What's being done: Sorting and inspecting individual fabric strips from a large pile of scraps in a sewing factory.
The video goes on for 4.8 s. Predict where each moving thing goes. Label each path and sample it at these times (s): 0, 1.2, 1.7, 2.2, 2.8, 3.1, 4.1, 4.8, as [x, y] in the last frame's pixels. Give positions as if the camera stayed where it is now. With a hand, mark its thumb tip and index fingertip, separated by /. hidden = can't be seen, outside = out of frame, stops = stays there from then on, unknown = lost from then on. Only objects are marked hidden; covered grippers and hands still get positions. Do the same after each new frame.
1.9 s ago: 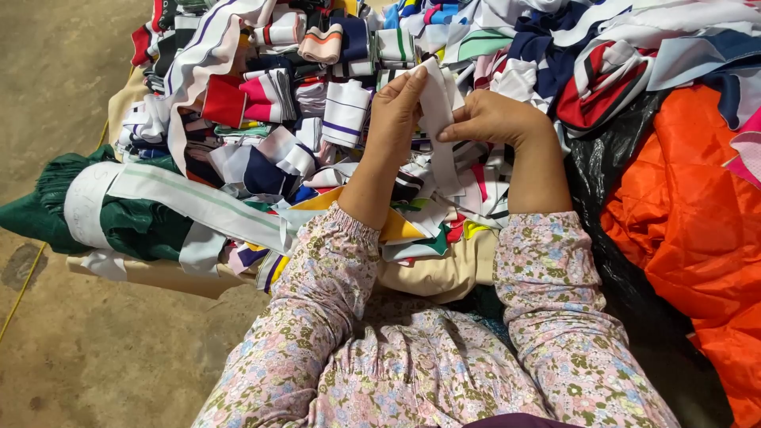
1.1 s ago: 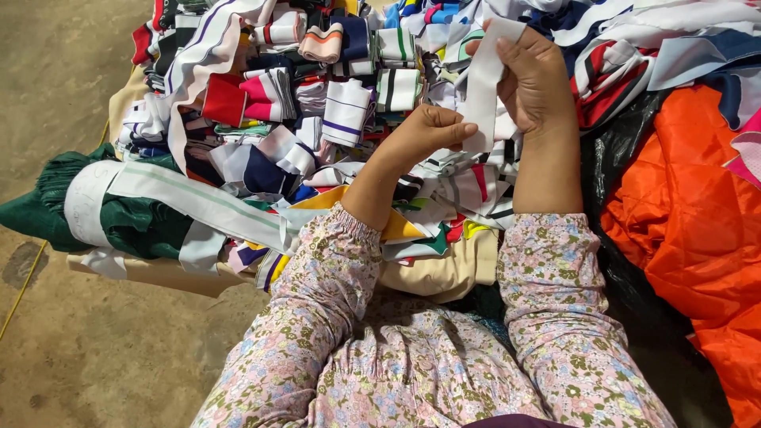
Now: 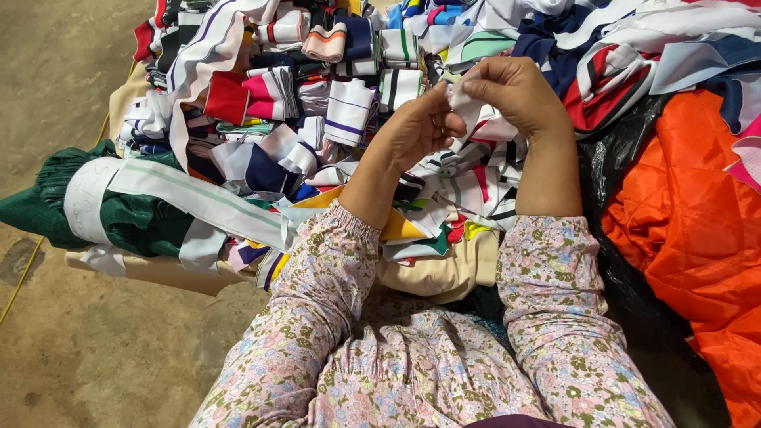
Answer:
narrow white fabric strip: [465, 105] [462, 106] [459, 113] [451, 123] [447, 93] [457, 111] [466, 108] [441, 130]
left hand: [444, 84]/[462, 105] [452, 110]/[467, 86] [452, 110]/[470, 86] [454, 96]/[461, 93] [451, 94]/[455, 93] [444, 82]/[443, 92] [470, 111]/[480, 137] [426, 75]/[465, 89]
right hand: [462, 85]/[462, 89] [472, 66]/[467, 83] [469, 67]/[465, 79] [463, 73]/[456, 83] [450, 101]/[437, 85] [471, 70]/[466, 68] [491, 42]/[485, 47] [447, 101]/[437, 93]

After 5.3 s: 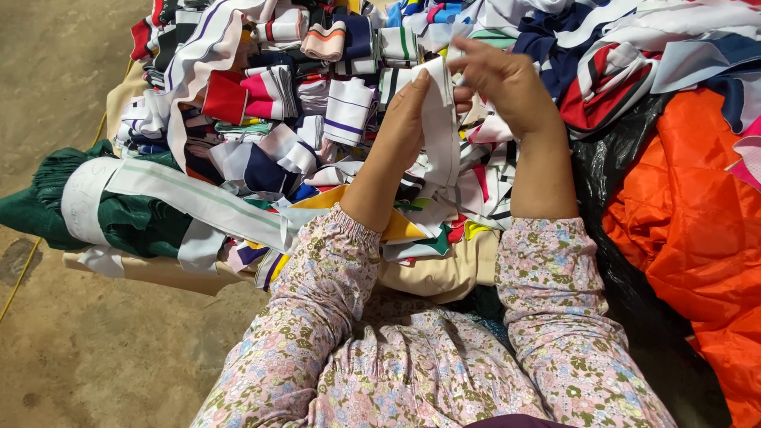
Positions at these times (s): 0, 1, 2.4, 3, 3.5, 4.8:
narrow white fabric strip: [440, 119] [470, 103] [453, 110] [468, 95] [442, 121] [475, 101]
left hand: [426, 71]/[453, 71] [479, 125]/[495, 127] [446, 82]/[451, 47] [464, 94]/[466, 126] [438, 81]/[456, 96] [474, 124]/[485, 129]
right hand: [465, 70]/[451, 65] [491, 46]/[490, 45] [454, 78]/[445, 70] [479, 45]/[473, 37] [446, 88]/[445, 77] [480, 49]/[479, 36]

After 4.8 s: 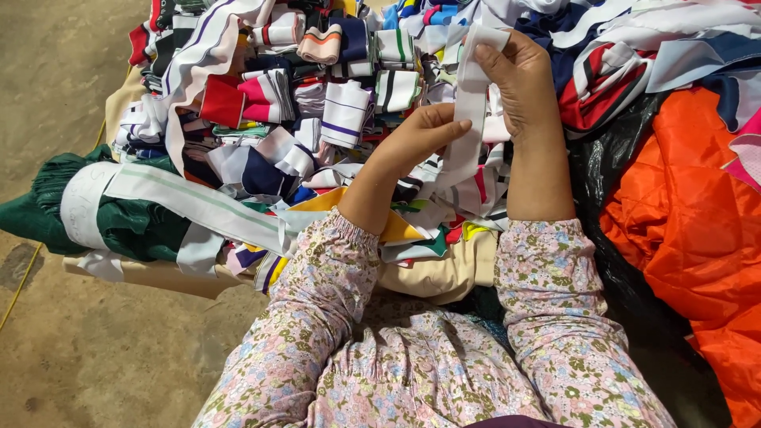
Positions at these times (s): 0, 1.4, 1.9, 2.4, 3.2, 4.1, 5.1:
narrow white fabric strip: [470, 101] [471, 79] [452, 108] [456, 94] [437, 93] [465, 82] [423, 95]
left hand: [469, 124]/[481, 129] [455, 100]/[449, 52] [450, 98]/[461, 96] [456, 101]/[457, 126] [426, 81]/[439, 67] [464, 115]/[470, 113] [415, 86]/[417, 57]
right hand: [474, 50]/[473, 37] [474, 52]/[482, 41] [472, 53]/[459, 47] [466, 60]/[472, 24] [471, 46]/[464, 33] [472, 46]/[465, 41] [436, 106]/[426, 85]

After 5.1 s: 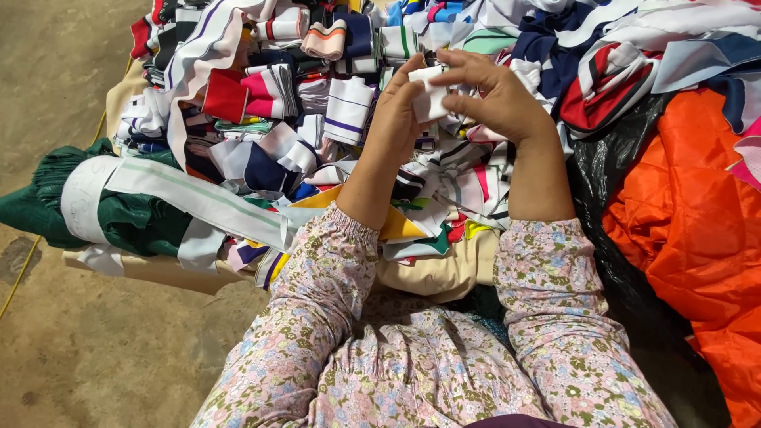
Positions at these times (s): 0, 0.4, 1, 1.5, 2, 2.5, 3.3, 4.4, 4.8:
narrow white fabric strip: [428, 93] [440, 83] [401, 84] [411, 85] hidden hidden [399, 81] stops
wide white fabric scrap: hidden [519, 87] [519, 87] [519, 87] [488, 85] [448, 88] [478, 74] [460, 116] [482, 120]
left hand: [420, 84]/[422, 55] [434, 81]/[416, 32] [357, 72]/[326, 34] [402, 74]/[387, 38] [415, 79]/[388, 42] [421, 80]/[396, 38] [441, 90]/[453, 91] [433, 78]/[440, 61] [479, 130]/[485, 91]
right hand: [441, 104]/[432, 82] [442, 76]/[438, 75] [405, 74]/[409, 79] [424, 67]/[418, 60] [499, 59]/[488, 58] [451, 87]/[457, 99] [520, 36]/[505, 51] [515, 63]/[503, 79] [496, 88]/[475, 98]

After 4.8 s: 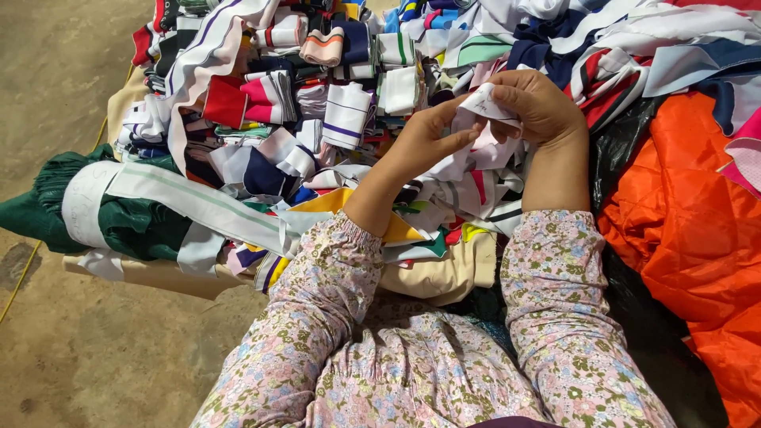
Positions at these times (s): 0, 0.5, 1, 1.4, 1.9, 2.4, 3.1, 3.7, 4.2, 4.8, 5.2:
wide white fabric scrap: [478, 121] [460, 89] [439, 125] [444, 121] [444, 108] [451, 106] [442, 103] [453, 96] [453, 114] [465, 88] [480, 96]
left hand: [476, 132]/[481, 94] [446, 107]/[457, 114] [456, 110]/[426, 124] [457, 109]/[438, 126] [439, 101]/[433, 112] [445, 98]/[437, 115] [439, 91]/[439, 58] [440, 92]/[443, 93] [441, 94]/[449, 78] [456, 109]/[453, 61] [464, 127]/[463, 136]
right hand: [492, 91]/[472, 101] [564, 45]/[542, 4] [461, 80]/[458, 92] [455, 99]/[454, 102] [448, 86]/[449, 85] [475, 56]/[465, 73] [459, 84]/[462, 83] [474, 69]/[482, 65] [478, 64]/[483, 59] [488, 53]/[485, 41] [521, 28]/[524, 14]

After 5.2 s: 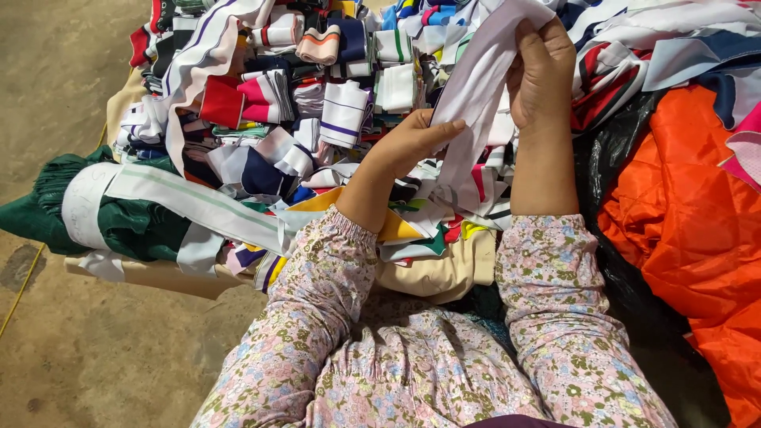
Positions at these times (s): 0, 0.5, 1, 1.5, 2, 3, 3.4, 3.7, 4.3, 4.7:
wide white fabric scrap: [478, 93] [476, 88] [464, 102] [482, 97] [468, 124] [469, 114] [478, 100] [486, 86] [481, 92] [472, 98]
left hand: [462, 125]/[462, 133] [460, 118]/[466, 128] [453, 107]/[464, 92] [477, 146]/[485, 145] [450, 101]/[467, 99] [466, 124]/[467, 127] [457, 111]/[466, 98] [458, 110]/[461, 110] [457, 126]/[464, 126] [466, 124]/[470, 123]
right hand: [520, 22]/[523, 8] [510, 39]/[514, 18] [481, 60]/[478, 53] [506, 40]/[507, 33] [479, 59]/[453, 58] [473, 66]/[459, 71] [524, 41]/[508, 37] [532, 34]/[516, 24] [506, 38]/[502, 25] [483, 55]/[484, 23]

